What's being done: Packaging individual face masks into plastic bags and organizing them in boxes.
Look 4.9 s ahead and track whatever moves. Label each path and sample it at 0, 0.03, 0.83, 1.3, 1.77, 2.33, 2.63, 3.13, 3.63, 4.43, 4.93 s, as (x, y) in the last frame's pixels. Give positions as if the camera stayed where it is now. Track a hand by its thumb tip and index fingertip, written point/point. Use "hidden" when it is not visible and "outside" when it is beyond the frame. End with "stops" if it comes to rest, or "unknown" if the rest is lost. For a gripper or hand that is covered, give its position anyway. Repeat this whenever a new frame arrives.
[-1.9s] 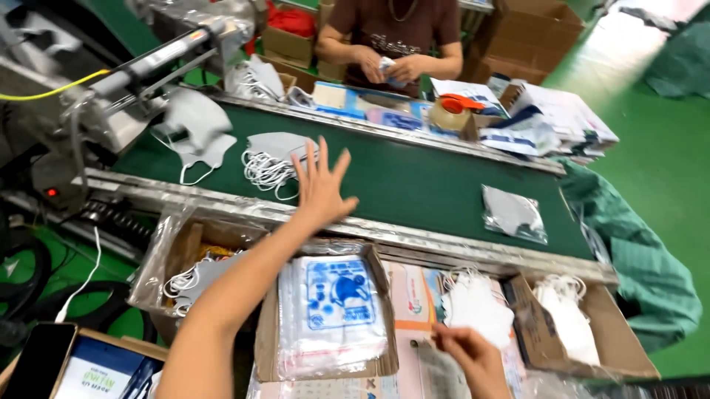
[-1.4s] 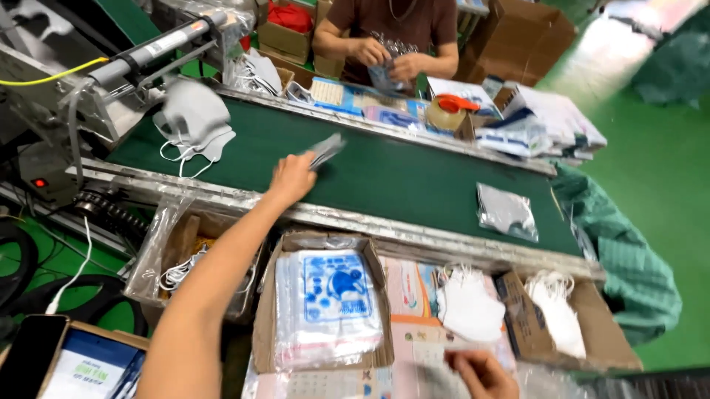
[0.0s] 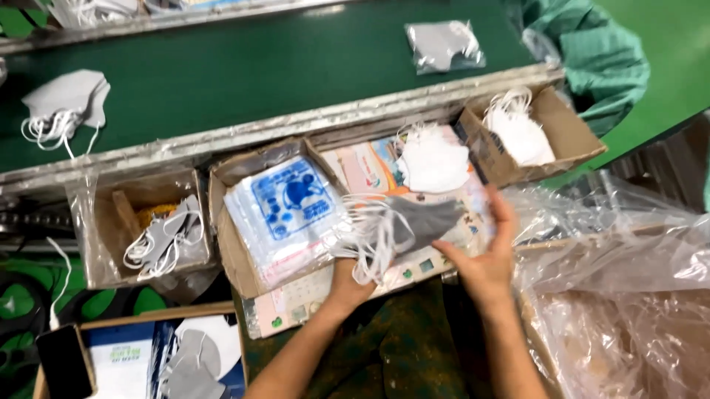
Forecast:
stack of gray face masks: (402, 227) (399, 232) (413, 255) (406, 299) (426, 236) (405, 240) (413, 245) (430, 267) (412, 276) (428, 306) (446, 311)
clear plastic bag with blue print: (288, 213) (288, 213) (288, 213) (288, 213) (289, 212) (339, 207) (395, 240) (407, 265) (407, 274) (426, 294) (440, 302)
left hand: (400, 251)/(385, 224) (402, 257)/(387, 226) (409, 271)/(381, 218) (406, 299)/(422, 282) (312, 230)/(310, 224) (354, 222)/(352, 219) (370, 245)/(369, 208) (396, 275)/(405, 239) (418, 292)/(421, 276) (424, 291)/(435, 255) (437, 303)/(445, 247)
right hand: (432, 241)/(474, 198) (434, 242)/(481, 194) (405, 271)/(404, 240) (392, 287)/(399, 225) (419, 262)/(425, 245) (395, 262)/(405, 240) (417, 246)/(425, 231) (446, 283)/(454, 268) (424, 288)/(424, 277) (456, 275)/(454, 261) (455, 253)/(456, 241)

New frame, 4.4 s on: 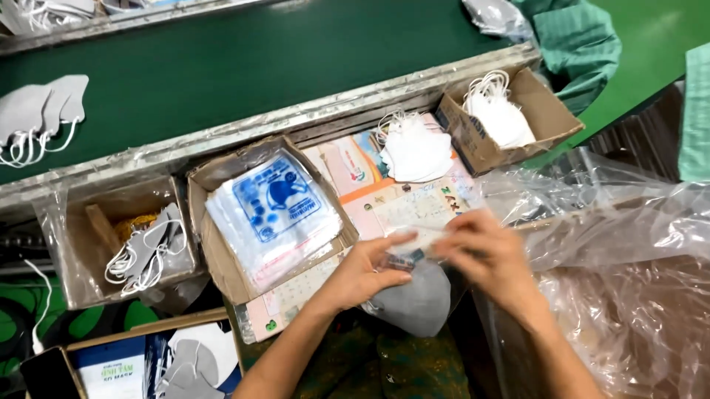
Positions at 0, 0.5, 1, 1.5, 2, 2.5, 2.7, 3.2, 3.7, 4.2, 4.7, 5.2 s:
stack of gray face masks: (410, 295) (425, 304) (413, 281) (422, 286) (414, 303) (419, 294) (389, 254) (350, 173) (361, 161) (390, 38) stops
clear plastic bag with blue print: (410, 283) (424, 291) (411, 274) (421, 279) (414, 295) (418, 287) (387, 250) (348, 168) (360, 158) (391, 39) stops
stack of gray face masks: (39, 114) (39, 114) (39, 114) (39, 114) (39, 114) (39, 114) (39, 114) (39, 114) (39, 114) (121, 84) (197, 97) (352, 251)
left hand: (409, 280)/(419, 243) (422, 291)/(428, 234) (402, 267)/(388, 210) (413, 269)/(406, 215) (373, 256)/(392, 239) (367, 240)/(364, 245) (345, 230)/(337, 213) (274, 192)/(238, 152) (278, 174)/(261, 138) (201, 110)/(146, 73) (210, 124)/(203, 100) (338, 247)/(346, 224)
right hand: (439, 262)/(437, 248) (438, 240)/(437, 227) (647, 288)/(643, 292) (517, 267)/(525, 228) (468, 271)/(451, 248) (473, 257)/(484, 267) (427, 222)/(454, 223) (391, 146)/(408, 150) (396, 149)/(410, 150) (385, 174)/(378, 166) (394, 187)/(389, 177) (399, 231)/(389, 189)

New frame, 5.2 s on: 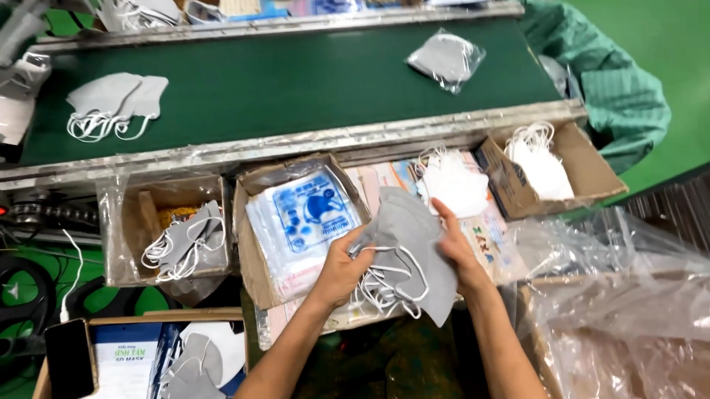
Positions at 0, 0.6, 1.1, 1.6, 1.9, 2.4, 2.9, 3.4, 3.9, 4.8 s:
stack of gray face masks: (405, 253) (436, 258) (439, 284) (506, 231) (464, 237) (448, 273) (437, 260) (436, 274) (435, 295) (435, 262)
clear plastic bag with blue print: (305, 225) (305, 225) (305, 225) (305, 225) (305, 225) (305, 225) (305, 225) (305, 225) (305, 225) (321, 202)
left hand: (374, 252)/(385, 231) (386, 268)/(395, 246) (403, 282)/(413, 272) (406, 287)/(391, 236) (433, 287)/(422, 248) (431, 293)/(406, 229) (433, 297)/(394, 229) (427, 292)/(403, 231) (407, 302)/(433, 260) (362, 216)/(361, 214)
right hand: (438, 246)/(431, 204) (456, 263)/(466, 238) (445, 290)/(449, 240) (490, 246)/(512, 225) (457, 259)/(482, 237) (440, 291)/(445, 267) (427, 287)/(433, 265) (422, 284)/(425, 255) (409, 298)/(417, 253) (416, 291)/(425, 265)

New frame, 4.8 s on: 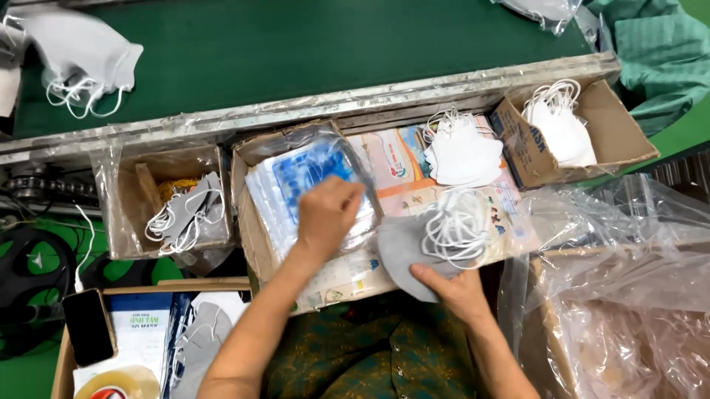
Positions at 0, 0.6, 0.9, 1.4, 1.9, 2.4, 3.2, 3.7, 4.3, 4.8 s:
stack of gray face masks: (433, 244) (439, 246) (439, 254) (432, 265) (433, 300) (442, 301) (439, 292) (455, 279) (434, 304) (398, 218)
clear plastic bag with blue print: (316, 177) (424, 243) (431, 257) (433, 272) (435, 296) (445, 290) (438, 286) (452, 274) (434, 297) (398, 213)
left hand: (359, 192)/(358, 189) (431, 251)/(435, 207) (422, 272)/(438, 235) (440, 285)/(448, 265) (444, 288)/(454, 263) (441, 280)/(454, 244) (432, 279)/(435, 219) (445, 267)/(445, 214) (392, 246)/(415, 236) (352, 168)/(340, 157)
right hand: (416, 268)/(427, 242) (444, 246)/(455, 221) (464, 270)/(468, 259) (447, 278)/(449, 265) (449, 295)/(447, 280) (473, 268)/(471, 257) outside/(696, 304) (619, 306)/(635, 277) (498, 278)/(480, 262) (444, 192)/(468, 201)

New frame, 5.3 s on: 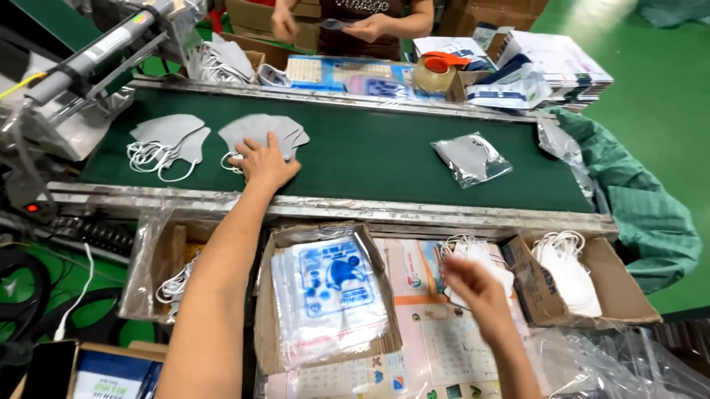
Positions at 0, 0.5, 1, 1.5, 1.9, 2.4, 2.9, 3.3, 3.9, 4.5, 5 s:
stack of gray face masks: (264, 139) (400, 247) outside (533, 391) outside outside (491, 393) (503, 396) outside outside outside
clear plastic bag with blue print: (328, 292) (328, 292) (328, 292) (328, 292) (328, 292) (328, 292) (328, 292) (345, 285) (422, 345) (465, 374) outside
left hand: (296, 165)/(269, 130) (367, 255)/(369, 238) (390, 353)/(405, 323) (454, 385)/(444, 344) outside/(439, 345) outside/(443, 390) (386, 335)/(389, 324) (366, 303)/(366, 301) (423, 351)/(422, 322) outside/(468, 359) outside
right hand: (452, 279)/(451, 261) (472, 299)/(488, 261) outside/(554, 397) (486, 377)/(526, 353) outside/(460, 363) outside/(453, 342) outside/(453, 368) (453, 397)/(471, 365) (455, 382)/(466, 363) outside outside

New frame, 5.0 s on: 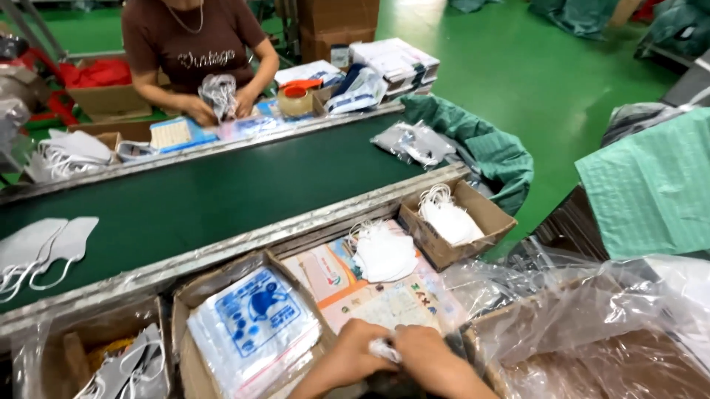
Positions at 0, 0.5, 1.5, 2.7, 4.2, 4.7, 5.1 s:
stack of gray face masks: (384, 351) (393, 380) (400, 372) (418, 376) (398, 375) (398, 384) (352, 314)
clear plastic bag with blue print: (384, 356) (391, 371) (394, 359) (411, 360) (394, 363) (390, 373) (343, 308)
left hand: (391, 364)/(393, 345) (394, 368)/(399, 342) (395, 346)/(397, 308) (414, 361)/(417, 319) (363, 345)/(377, 320) (339, 331)/(344, 339) (295, 278)/(288, 265)
right hand: (398, 355)/(398, 343) (403, 364)/(403, 354) (400, 314)/(397, 299) (425, 319)/(427, 313) (441, 339)/(424, 321) (451, 333)/(442, 342) (386, 284)/(406, 279)

